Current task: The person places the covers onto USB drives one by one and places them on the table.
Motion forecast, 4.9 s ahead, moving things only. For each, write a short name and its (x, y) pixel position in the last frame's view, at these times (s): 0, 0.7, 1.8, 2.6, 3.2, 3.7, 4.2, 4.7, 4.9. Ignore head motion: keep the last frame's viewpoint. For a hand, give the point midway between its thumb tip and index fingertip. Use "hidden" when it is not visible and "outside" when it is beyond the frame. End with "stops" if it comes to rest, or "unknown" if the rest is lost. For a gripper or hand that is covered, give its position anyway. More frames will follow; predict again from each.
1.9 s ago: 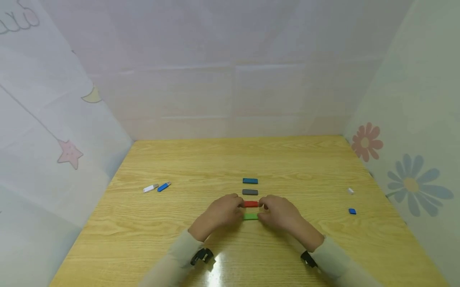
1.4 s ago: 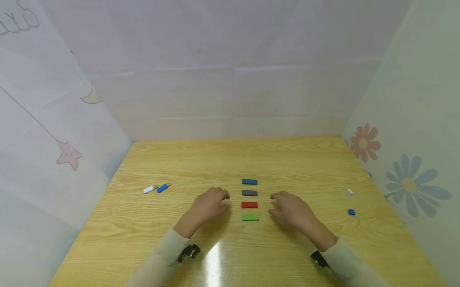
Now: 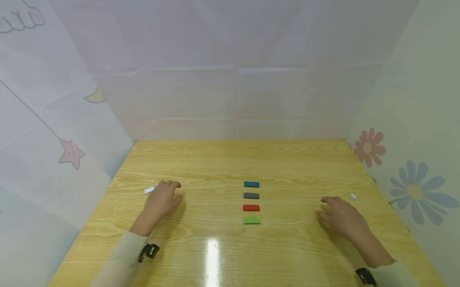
bright blue USB drive: (165, 188) (165, 188) (167, 188) (168, 186) (169, 185) (170, 184) (180, 183) (186, 185) (188, 185)
blue USB cap: hidden hidden hidden (352, 215) (352, 214) (349, 208) (341, 204) (333, 205) (330, 204)
left hand: (184, 193) (174, 188) (170, 189) (170, 188) (171, 188) (173, 186) (184, 186) (191, 187) (193, 189)
right hand: (325, 209) (340, 210) (346, 213) (356, 216) (357, 215) (354, 211) (346, 206) (337, 206) (334, 205)

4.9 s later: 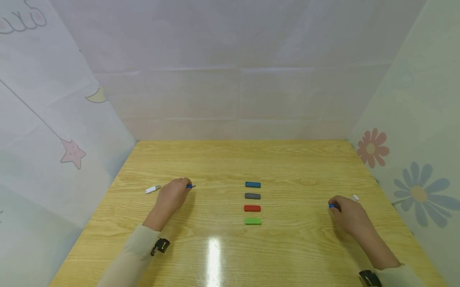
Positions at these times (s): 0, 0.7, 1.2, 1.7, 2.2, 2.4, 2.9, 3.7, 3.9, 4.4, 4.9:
bright blue USB drive: (189, 186) (195, 189) (200, 190) (203, 191) (204, 192) (205, 193) (209, 195) (219, 197) (223, 198) (229, 200) (235, 202)
blue USB cap: (332, 206) (320, 204) (314, 205) (305, 205) (299, 204) (297, 205) (292, 205) (280, 205) (277, 206) (268, 204) (262, 204)
left hand: (194, 189) (200, 192) (205, 194) (208, 194) (209, 196) (210, 197) (215, 198) (225, 201) (229, 202) (235, 203) (241, 205)
right hand: (337, 207) (324, 207) (318, 207) (309, 208) (302, 208) (300, 208) (295, 208) (284, 208) (281, 207) (271, 207) (264, 207)

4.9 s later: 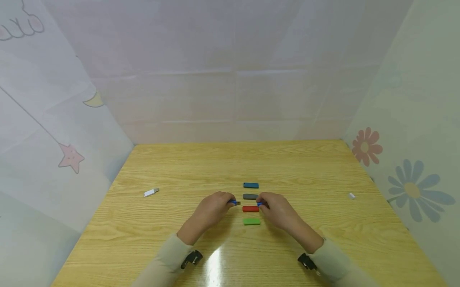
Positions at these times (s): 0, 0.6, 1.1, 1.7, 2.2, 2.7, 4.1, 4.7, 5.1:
bright blue USB drive: (234, 203) (237, 203) (239, 204) (241, 203) (241, 202) (242, 202) (232, 202) (225, 206) (224, 209)
blue USB cap: (260, 204) (254, 204) (251, 205) (249, 205) (249, 203) (248, 202) (237, 202) (230, 207) (228, 210)
left hand: (239, 205) (243, 206) (245, 206) (248, 206) (248, 205) (249, 205) (240, 205) (233, 209) (231, 214)
right hand: (262, 207) (256, 206) (254, 206) (253, 207) (254, 206) (252, 205) (259, 201) (285, 196) (313, 191)

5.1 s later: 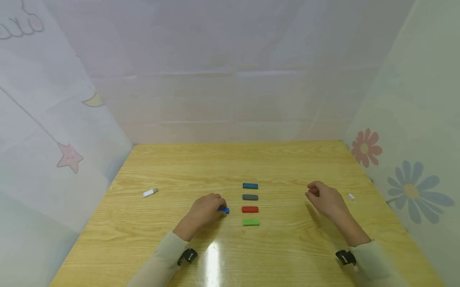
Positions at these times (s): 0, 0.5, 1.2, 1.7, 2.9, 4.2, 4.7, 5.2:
white USB drive: (150, 192) (150, 192) (150, 192) hidden hidden (152, 190) (158, 187) (166, 186)
white USB cap: (351, 196) hidden hidden hidden hidden (351, 194) (348, 192) (341, 190)
left hand: (230, 214) (231, 215) (209, 195) (180, 186) (162, 188) (156, 192) (163, 189) (171, 188)
right hand: (312, 192) (334, 189) (349, 189) (354, 190) (353, 194) (358, 194) (353, 193) (347, 191)

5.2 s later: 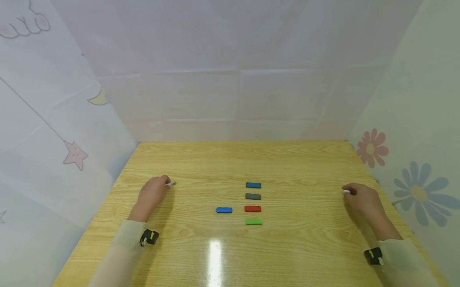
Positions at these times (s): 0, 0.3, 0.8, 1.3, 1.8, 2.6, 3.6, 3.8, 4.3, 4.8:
white USB drive: (169, 184) (173, 185) (182, 188) (191, 190) (201, 190) (220, 194) (237, 199) (240, 199) (245, 198) (247, 197)
white USB cap: (346, 191) (342, 191) (334, 192) (325, 193) (313, 193) (291, 193) (271, 196) (267, 197) (260, 197) (257, 197)
left hand: (174, 186) (178, 187) (186, 191) (196, 193) (206, 193) (226, 198) (243, 201) (246, 202) (251, 201) (252, 201)
right hand: (351, 192) (347, 192) (339, 193) (329, 194) (317, 193) (295, 194) (274, 197) (271, 198) (263, 199) (260, 199)

